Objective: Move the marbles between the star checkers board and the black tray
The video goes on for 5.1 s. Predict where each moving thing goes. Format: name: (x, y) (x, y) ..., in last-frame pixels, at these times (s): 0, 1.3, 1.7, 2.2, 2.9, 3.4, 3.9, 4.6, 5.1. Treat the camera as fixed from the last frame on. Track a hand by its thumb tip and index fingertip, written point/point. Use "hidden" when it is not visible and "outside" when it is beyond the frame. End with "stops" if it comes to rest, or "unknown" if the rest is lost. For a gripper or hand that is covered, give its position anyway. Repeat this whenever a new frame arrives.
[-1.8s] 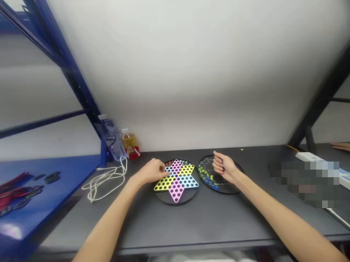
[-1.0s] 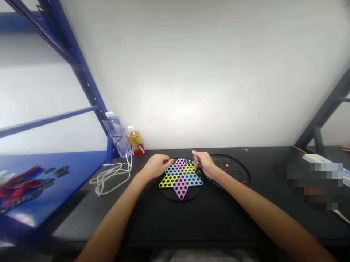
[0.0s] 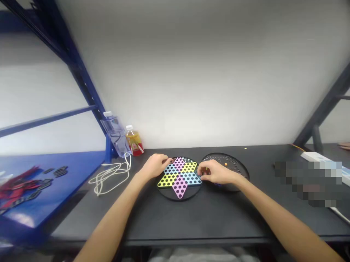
handful of blue marbles: (215, 182) (215, 182) (215, 182) (215, 182) (215, 182) (227, 152) (213, 172) (225, 148) (214, 167)
right hand: (203, 176)/(201, 176) (208, 160)/(206, 161) (207, 162)/(203, 161) (214, 149)/(213, 153) (212, 176)/(211, 175) (223, 144)/(226, 152) (209, 177)/(212, 176) (223, 143)/(221, 148) (209, 172)/(213, 172)

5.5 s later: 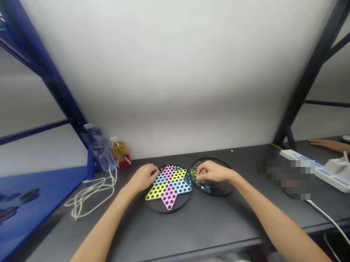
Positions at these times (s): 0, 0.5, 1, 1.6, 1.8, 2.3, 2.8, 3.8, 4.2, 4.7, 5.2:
handful of teal marbles: (188, 179) (188, 179) (188, 179) (188, 179) (188, 179) (188, 179) (188, 179) (185, 174) (182, 172) (179, 171) (173, 170)
handful of blue marbles: (202, 173) (207, 162) (205, 178) (203, 180) (208, 163) (207, 168) (211, 186) (221, 163) (225, 162) (227, 162) (207, 161)
left hand: (159, 171)/(160, 174) (159, 171)/(160, 174) (159, 172)/(160, 174) (159, 172)/(159, 174) (159, 172)/(160, 174) (159, 172)/(160, 174) (159, 173)/(161, 174) (159, 169)/(160, 168) (160, 171)/(156, 178) (164, 177)/(160, 176) (162, 180)/(154, 181)
right hand: (199, 182)/(201, 181) (202, 153)/(207, 162) (203, 184)/(205, 185) (203, 187)/(204, 187) (204, 162)/(204, 165) (203, 170)/(209, 176) (212, 192)/(208, 191) (218, 158)/(220, 162) (223, 154)/(224, 161) (224, 154)/(230, 164) (202, 153)/(209, 161)

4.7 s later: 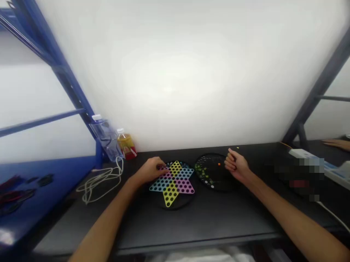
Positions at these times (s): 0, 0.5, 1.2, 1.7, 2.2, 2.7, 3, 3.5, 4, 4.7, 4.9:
handful of blue marbles: (232, 159) (212, 156) (191, 168) (191, 172) stops
handful of yellow marbles: (204, 176) (204, 176) (204, 176) (204, 176) (204, 176) (204, 176) (209, 158) (205, 159) (209, 156) (203, 163) (202, 166)
left hand: (168, 170)/(165, 169) (166, 173)/(158, 173) (164, 161)/(159, 169) (164, 161)/(159, 169) (164, 161)/(159, 168) (157, 161)/(155, 167) stops
right hand: (230, 150)/(236, 160) (207, 148)/(214, 156) (186, 151)/(191, 158) (185, 153)/(188, 160) (202, 155)/(203, 158) (209, 170)/(205, 168) (207, 161)/(206, 159) (203, 163)/(201, 163) (206, 154)/(206, 158) (200, 164)/(200, 167) (200, 169)/(199, 169)

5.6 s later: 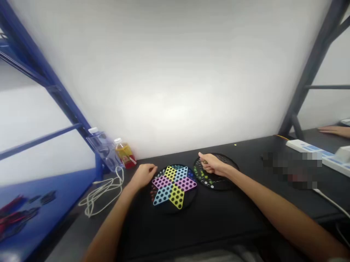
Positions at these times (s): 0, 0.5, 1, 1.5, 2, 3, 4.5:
handful of yellow marbles: (205, 162) (205, 162) (202, 164) (205, 159) (203, 168) (209, 158) (212, 157)
left hand: (157, 168)/(156, 173) (157, 167)/(155, 174) (157, 168)/(155, 174) (158, 168)/(156, 174) (158, 169)/(158, 173) (159, 170)/(159, 173) (172, 179)/(170, 170)
right hand: (200, 154)/(205, 161) (201, 166)/(204, 164) (198, 165)/(202, 167) (199, 158)/(207, 163) (200, 172)/(201, 172) (203, 150)/(211, 157) (209, 147)/(209, 153)

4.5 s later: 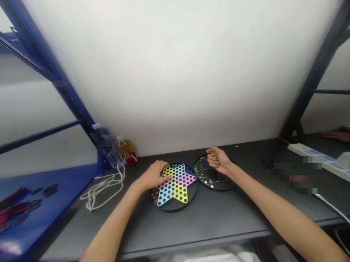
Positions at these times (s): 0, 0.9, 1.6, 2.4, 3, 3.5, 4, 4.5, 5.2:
handful of blue marbles: (189, 171) (181, 166) stops
handful of yellow marbles: (213, 156) (192, 164) (191, 173) (192, 178) stops
handful of green marbles: (201, 177) (201, 177) (201, 177) (201, 177) (207, 168) (203, 174) (207, 165) (202, 171) (205, 164)
left hand: (172, 177)/(171, 168) (165, 166)/(163, 170) (166, 167)/(164, 171) (163, 167)/(164, 170) (163, 167)/(164, 170) (164, 167)/(164, 170) (164, 167)/(165, 169) (164, 166)/(165, 161) (164, 164)/(165, 159)
right hand: (211, 147)/(210, 153) (186, 155)/(191, 162) (184, 158)/(187, 169) (206, 171)/(207, 169) (208, 167)/(206, 164) (202, 179)/(203, 178) (205, 158)/(209, 164) (199, 170)/(203, 176) (203, 164)/(204, 166)

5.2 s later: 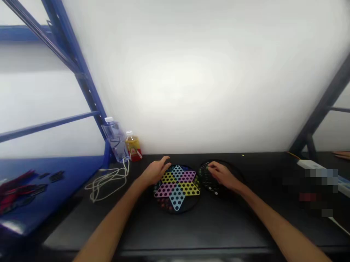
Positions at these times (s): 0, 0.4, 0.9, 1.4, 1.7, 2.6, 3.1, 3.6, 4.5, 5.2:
handful of blue marbles: (185, 168) (185, 168) (185, 168) (185, 168) (185, 168) (185, 168) (185, 168) (185, 167) (172, 168) hidden
handful of yellow marbles: (196, 181) (196, 181) (196, 181) (196, 181) (196, 181) (196, 181) (196, 181) (197, 181) (189, 169) (185, 168)
handful of green marbles: (212, 169) (210, 160) (203, 166) (203, 168) (203, 169) (208, 168) (205, 168) (217, 161) (216, 163) (196, 168)
left hand: (170, 164)/(170, 159) (171, 165)/(171, 167) (171, 167)/(170, 171) (171, 168)/(170, 171) (169, 166)/(170, 162) (168, 166)/(170, 167) (172, 171)/(174, 171) (175, 179)/(178, 171) (176, 183)/(168, 177) (175, 171)/(171, 173)
right hand: (209, 168)/(209, 171) (205, 155)/(212, 164) (198, 165)/(202, 167) unknown

